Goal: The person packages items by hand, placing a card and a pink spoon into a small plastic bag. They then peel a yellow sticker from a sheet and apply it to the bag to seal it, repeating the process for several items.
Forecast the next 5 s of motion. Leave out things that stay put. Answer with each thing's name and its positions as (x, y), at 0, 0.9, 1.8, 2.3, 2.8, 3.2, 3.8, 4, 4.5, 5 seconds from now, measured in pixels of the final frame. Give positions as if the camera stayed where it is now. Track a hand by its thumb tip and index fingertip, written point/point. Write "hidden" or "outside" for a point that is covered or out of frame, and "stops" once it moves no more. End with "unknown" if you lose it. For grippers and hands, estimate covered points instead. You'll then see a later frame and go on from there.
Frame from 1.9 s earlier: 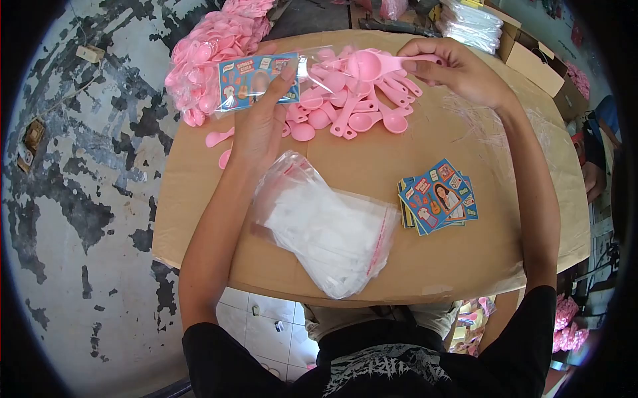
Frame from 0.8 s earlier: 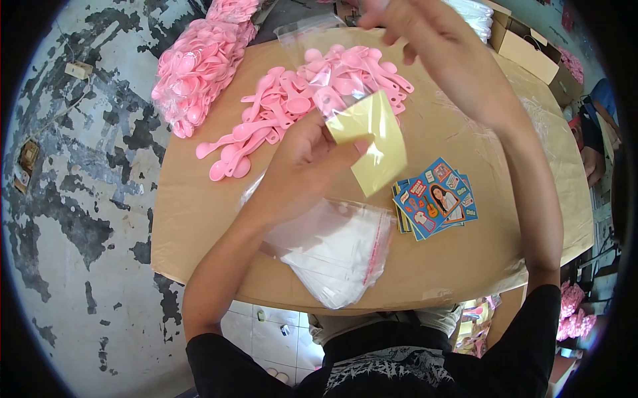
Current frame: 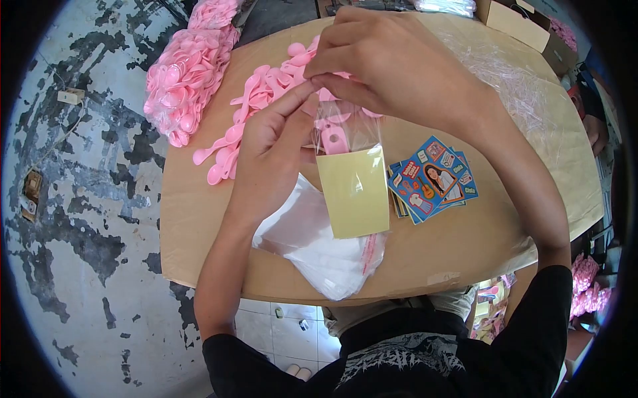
clear plastic bag: (352, 164) (329, 124) (329, 120) (333, 138) (329, 120) hidden hidden hidden hidden hidden
blue picture card with yellow back: (355, 192) (334, 143) (335, 133) (336, 149) (335, 129) hidden hidden hidden hidden hidden
pink plastic spoon: (336, 145) (314, 103) (313, 87) (325, 104) (304, 83) hidden hidden hidden hidden hidden
clear plastic bag: hidden hidden hidden hidden hidden hidden (307, 234) (307, 231) (324, 125) (253, 101)
blue picture card with yellow back: hidden hidden hidden hidden hidden (429, 191) (429, 191) (429, 191) (429, 179) (362, 65)
left hand: (310, 102)/(324, 81) (294, 89)/(310, 79) (287, 87)/(305, 70) (300, 110)/(311, 110) (304, 113)/(283, 67) (243, 114)/(260, 105) (311, 252)/(307, 249) (315, 241)/(316, 229) (320, 95)/(323, 83) (260, 81)/(263, 72)
right hand: (333, 84)/(330, 64) (379, 57)/(364, 46) (328, 67)/(318, 69) (378, 94)/(354, 107) (341, 103)/(323, 72) (465, 195)/(443, 160) (337, 192)/(343, 189) (350, 124)/(351, 128) (432, 170)/(433, 149) (375, 76)/(380, 91)

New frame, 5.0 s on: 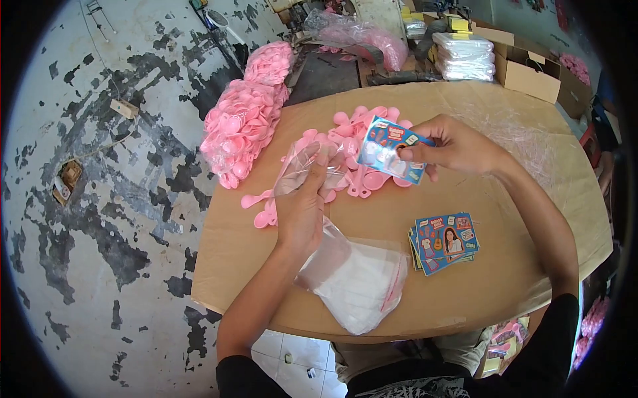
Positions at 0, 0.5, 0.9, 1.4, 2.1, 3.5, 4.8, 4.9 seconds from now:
clear plastic bag: (311, 167) (341, 182) (359, 191) (324, 168) (300, 156) (397, 229) (386, 257) (385, 259)
blue picture card with yellow back: (395, 150) (373, 183) (354, 186) (304, 171) (281, 160) (396, 261) (379, 279) (379, 280)
pink plastic spoon: hidden hidden hidden hidden (379, 140) (404, 230) (398, 241) (399, 242)
left hand: (320, 154)/(319, 144) (355, 175)/(346, 153) (322, 168)/(331, 135) (337, 167)/(320, 136) (298, 149)/(288, 130) (374, 204)/(396, 187) (375, 210)/(386, 203) (377, 212)/(390, 198)
right hand: (404, 158)/(407, 168) (388, 191)/(387, 195) (367, 189)/(366, 190) (403, 151)/(400, 138) (398, 138)/(392, 141) (389, 173)/(376, 145) (398, 191)/(395, 180) (398, 185)/(397, 176)

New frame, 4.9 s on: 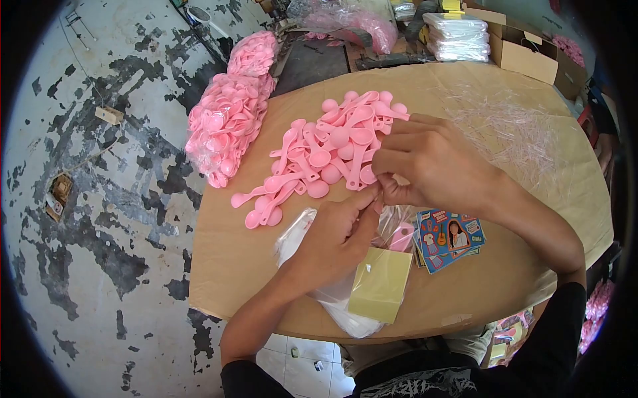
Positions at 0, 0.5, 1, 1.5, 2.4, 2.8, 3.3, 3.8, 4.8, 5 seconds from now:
clear plastic bag: (385, 261) (354, 197) (364, 199) (365, 197) (363, 206) (362, 208) (363, 203) hidden hidden hidden
blue picture card with yellow back: (380, 285) (363, 216) (369, 215) (367, 210) (363, 213) (364, 217) (366, 217) hidden hidden hidden
pink plastic spoon: (400, 241) (359, 173) (365, 169) (369, 170) (364, 173) (360, 177) (368, 175) hidden hidden hidden
clear plastic bag: hidden hidden hidden hidden hidden hidden hidden hidden (373, 201) (318, 166)
left hand: (374, 208)/(387, 192) (311, 152)/(323, 135) (334, 154)/(354, 141) (343, 167)/(353, 146) (332, 182)/(351, 174) (328, 181)/(335, 185) (353, 195)/(335, 177) (337, 213)/(337, 213) (357, 178)/(366, 155) (317, 154)/(329, 138)
right hand: (396, 178)/(394, 168) (475, 109)/(458, 87) (373, 173)/(358, 158) (380, 160)/(365, 153) (399, 179)/(371, 171) (403, 179)/(377, 181) (377, 185)/(360, 163) (394, 245)/(390, 217) (379, 188)/(386, 178) (442, 221)/(428, 192)

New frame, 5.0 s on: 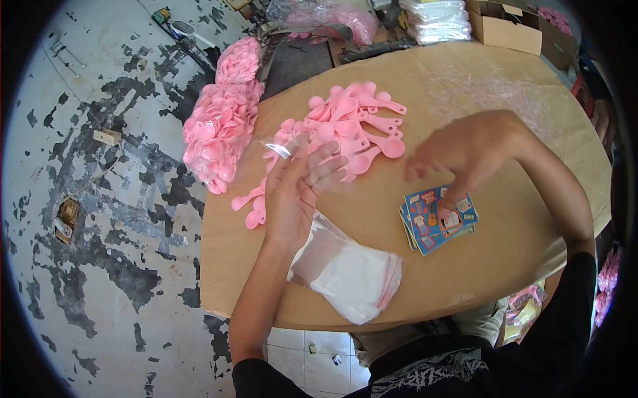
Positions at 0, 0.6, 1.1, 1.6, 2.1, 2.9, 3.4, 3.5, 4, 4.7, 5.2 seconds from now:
clear plastic bag: (302, 162) (275, 160) (290, 157) (306, 161) (282, 163) (276, 162) (285, 169) (293, 169) (387, 144) (376, 216) (384, 236)
blue picture card with yellow back: (441, 217) (388, 158) (349, 172) (328, 161) (269, 171) (261, 168) (273, 172) (281, 174) (386, 154) (388, 258) (390, 258)
pink plastic spoon: hidden hidden hidden hidden hidden (369, 109) (318, 141) (327, 146) (390, 159) (364, 227) (370, 219)
left hand: (299, 151)/(311, 134) (302, 152)/(305, 140) (337, 165)/(338, 154) (298, 155)/(312, 127) (304, 160)/(295, 134) (282, 156)/(275, 128) (299, 160)/(289, 130) (309, 162)/(294, 130) (319, 160)/(305, 127) (389, 245)/(403, 203) (358, 196)/(374, 169)
right hand: (428, 202)/(413, 175) (389, 160)/(390, 166) (365, 180)/(361, 178) (347, 167)/(355, 173) (377, 129)/(377, 118) (373, 102)/(368, 115) (354, 134)/(346, 132) (351, 157)/(347, 147) (387, 96)/(411, 107) (361, 152)/(340, 118) (370, 175)/(363, 159)

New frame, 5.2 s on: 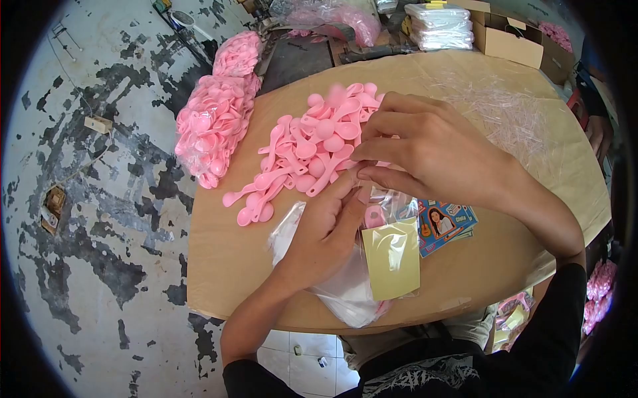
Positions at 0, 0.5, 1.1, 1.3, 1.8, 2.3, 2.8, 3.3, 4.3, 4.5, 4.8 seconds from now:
clear plastic bag: (390, 237) (386, 248) (360, 200) (358, 193) (364, 203) (370, 200) (365, 201) (365, 200) (364, 194) (369, 190) (463, 217)
blue picture card with yellow back: (393, 260) (386, 268) (364, 214) (363, 208) (366, 220) (370, 206) (366, 209) (366, 208) (364, 200) (369, 197) (463, 227)
pink plastic spoon: (376, 219) (378, 224) (343, 176) (343, 170) (350, 181) (347, 170) (349, 168) (347, 167) (347, 164) (345, 159) (435, 171)
left hand: (364, 196)/(381, 169) (368, 205)/(375, 194) (325, 159)/(342, 150) (324, 156)/(345, 142) (334, 159)/(349, 139) (334, 170)/(350, 155) (324, 175)/(339, 179) (353, 192)/(339, 186) (356, 199)/(338, 180) (358, 197)/(337, 176) (298, 179)/(278, 135)
right hand: (380, 174)/(372, 157) (392, 166)/(388, 159) (445, 84)/(447, 79) (404, 124)/(396, 113) (368, 178)/(350, 170) (394, 160)/(368, 161) (401, 166)/(383, 175) (408, 147)/(397, 158) (446, 126)/(433, 114) (385, 168)/(369, 140) (473, 208)/(449, 177)

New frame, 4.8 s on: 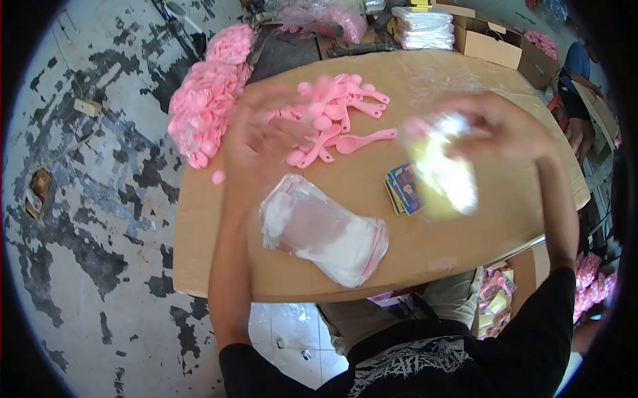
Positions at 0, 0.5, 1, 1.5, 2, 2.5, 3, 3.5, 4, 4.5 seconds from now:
clear plastic bag: hidden (335, 241) (332, 237) (359, 252) (304, 224) (305, 203) (373, 191) (383, 241) (287, 211) (275, 211)
blue picture card with yellow back: (404, 185) (404, 185) (404, 185) (404, 185) (422, 146) (410, 202) (385, 207) (347, 256) (256, 237) (257, 230)
pink plastic spoon: (365, 140) (365, 140) (365, 140) (365, 140) (365, 140) (365, 140) (365, 140) (365, 140) (365, 140) (393, 135)
left hand: (303, 132)/(288, 94) (328, 264)/(321, 242) (329, 273)/(333, 259) (330, 247)/(343, 222) (341, 209)/(325, 190) (371, 198)/(358, 181) (408, 210)/(386, 181) (419, 245)/(384, 186) (274, 221)/(241, 196) (260, 215)/(237, 192)
right hand: (451, 159)/(428, 134) (374, 223)/(372, 202) (355, 202)/(353, 194) (406, 236)/(393, 227) (435, 144)/(433, 140) (422, 203)/(414, 197) (421, 204)/(406, 197) (404, 212)/(396, 210) (381, 129)/(380, 118) (412, 119)/(403, 116)

